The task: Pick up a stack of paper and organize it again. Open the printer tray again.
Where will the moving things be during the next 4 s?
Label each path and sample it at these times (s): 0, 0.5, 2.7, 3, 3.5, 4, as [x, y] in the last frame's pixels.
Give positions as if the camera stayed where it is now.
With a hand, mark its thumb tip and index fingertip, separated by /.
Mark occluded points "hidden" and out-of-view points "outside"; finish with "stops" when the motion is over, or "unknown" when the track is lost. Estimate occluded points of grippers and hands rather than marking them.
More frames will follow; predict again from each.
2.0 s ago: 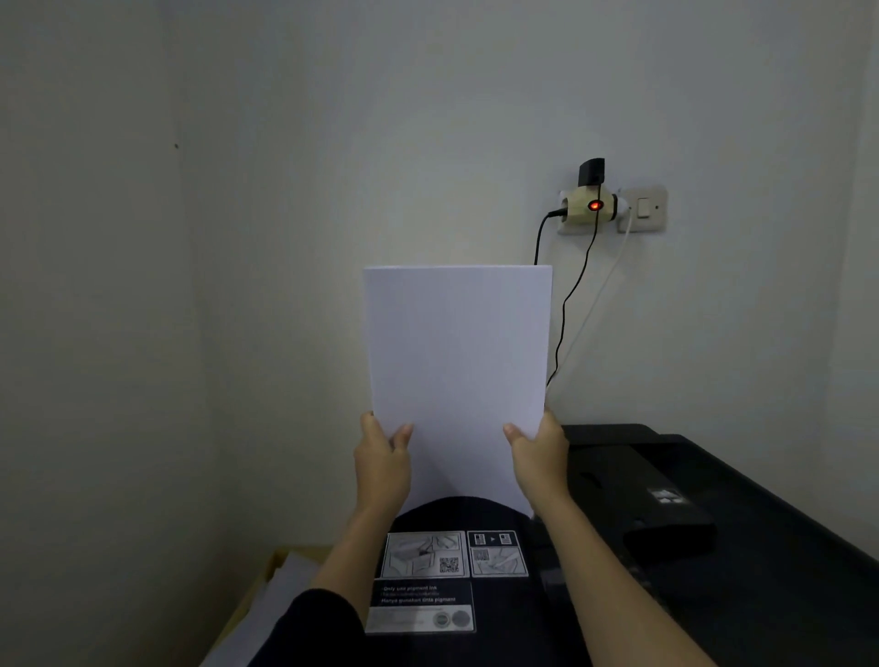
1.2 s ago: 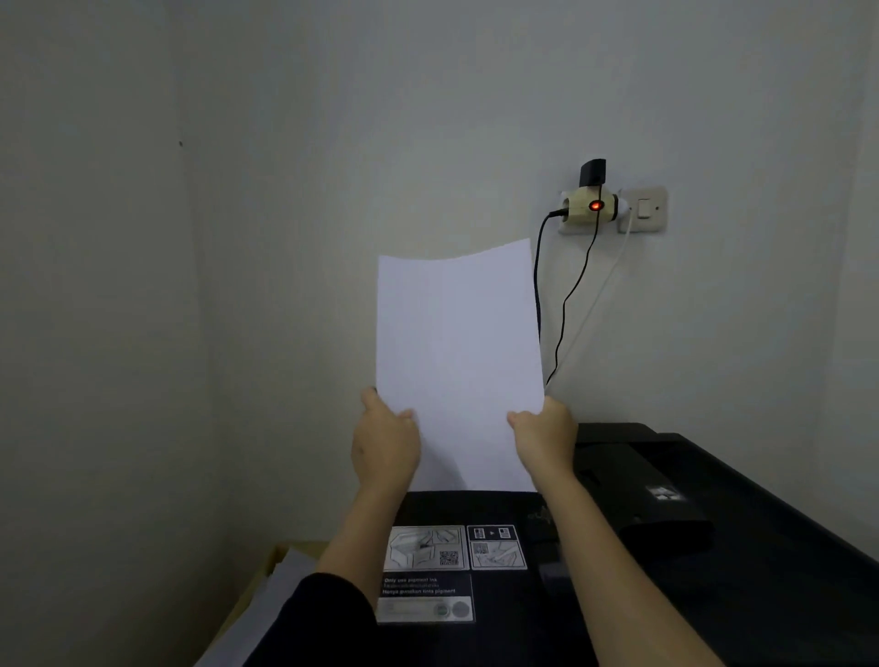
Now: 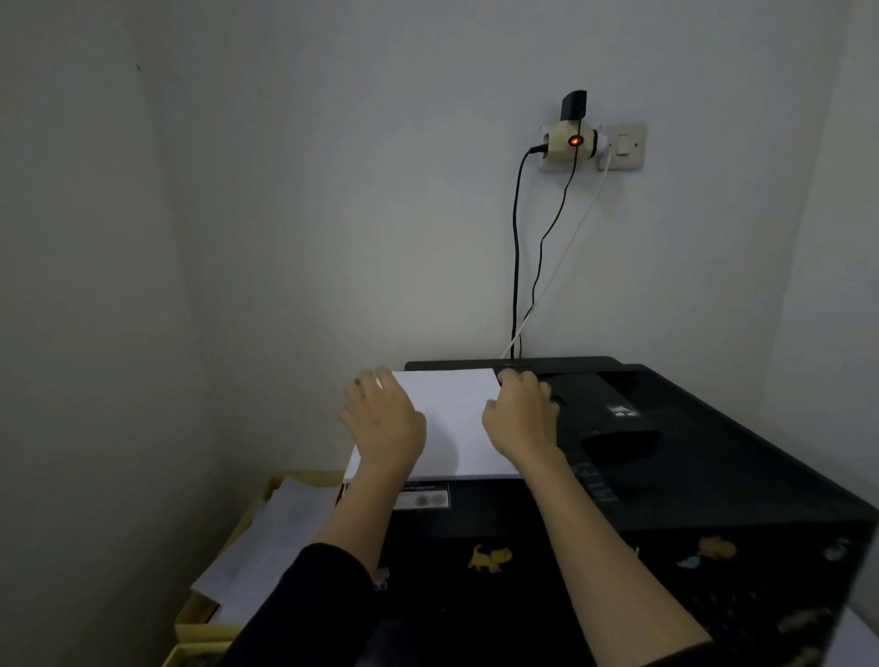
left hand: [400, 406]/[384, 377] [552, 514]/[512, 463] outside outside outside outside
right hand: [496, 400]/[502, 378] [601, 492]/[606, 464] outside outside outside outside

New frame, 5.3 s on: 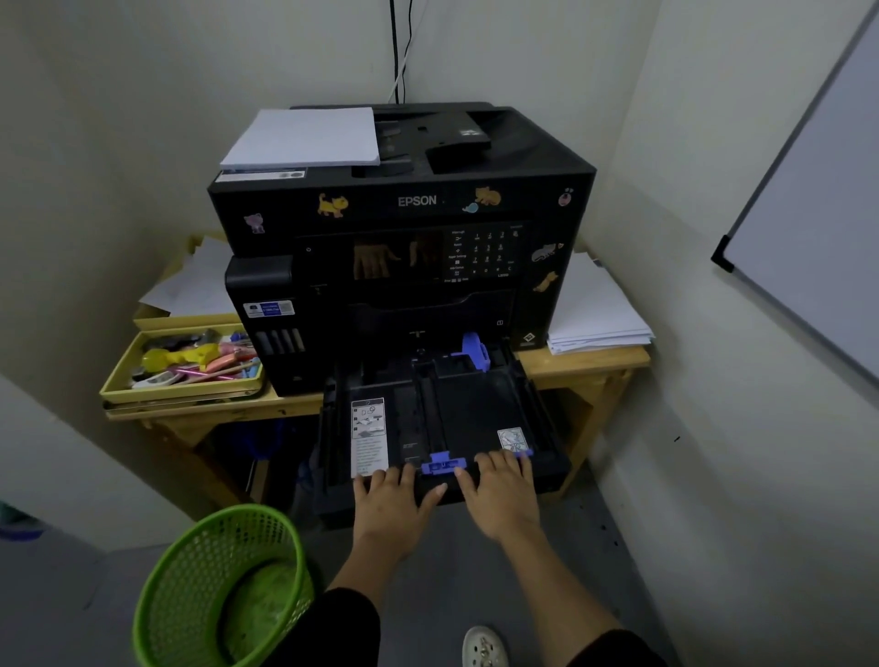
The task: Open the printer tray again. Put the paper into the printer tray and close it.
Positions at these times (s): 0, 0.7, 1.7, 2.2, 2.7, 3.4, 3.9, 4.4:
stack of white paper: [309, 136] [309, 136] [306, 134] [314, 124] [320, 107] [291, 31] stops
left hand: [438, 482]/[407, 459] [400, 199]/[373, 204] [292, 141]/[271, 143] [270, 111]/[254, 131] [259, 92]/[249, 99] [230, 39]/[205, 27] [228, 44]/[223, 46] [241, 69]/[230, 76]
right hand: [462, 463]/[476, 456] [427, 212]/[429, 206] [356, 132]/[369, 137] [368, 110]/[369, 117] [380, 94]/[390, 104] [342, 74]/[355, 61] [338, 68]/[360, 51] [341, 66]/[363, 53]

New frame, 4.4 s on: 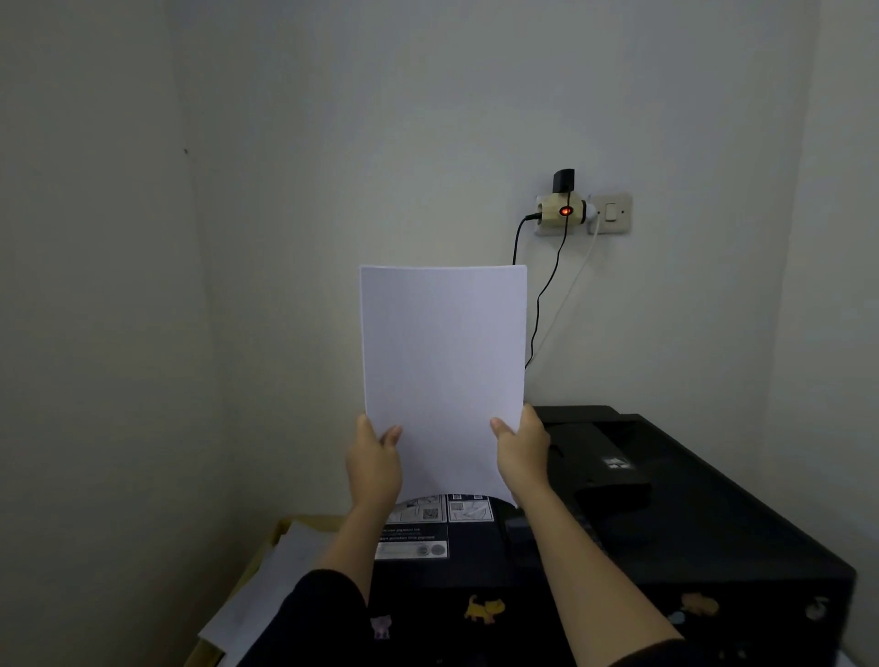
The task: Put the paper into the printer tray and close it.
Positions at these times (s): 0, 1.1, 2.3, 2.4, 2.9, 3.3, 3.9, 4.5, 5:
stack of white paper: [444, 384] outside outside outside outside outside outside outside outside
left hand: [395, 425]/[384, 433] outside outside outside unknown
right hand: [493, 419]/[510, 400] outside outside outside unknown

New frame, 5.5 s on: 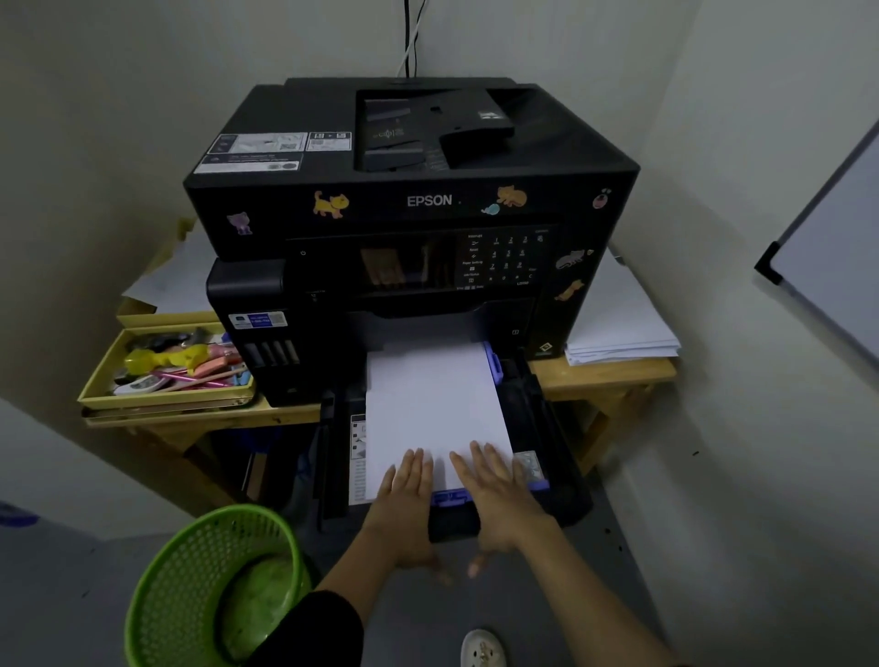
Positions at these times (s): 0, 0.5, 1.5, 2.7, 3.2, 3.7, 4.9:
stack of white paper: [434, 414] [434, 414] [430, 377] [427, 347] [429, 329] hidden hidden
black printer paper tray: [442, 440] [442, 441] [434, 405] [432, 381] [430, 361] [429, 356] [431, 346]
left hand: [449, 563]/[430, 450] [422, 527]/[428, 451] [413, 453]/[420, 394] [371, 336]/[356, 412] [359, 316]/[358, 386] [363, 307]/[356, 376] [364, 302]/[363, 342]
right hand: [467, 566]/[453, 447] [473, 523]/[467, 442] [464, 447]/[458, 388] [495, 335]/[537, 392] [505, 292]/[525, 352] [496, 292]/[517, 340] [488, 283]/[498, 321]

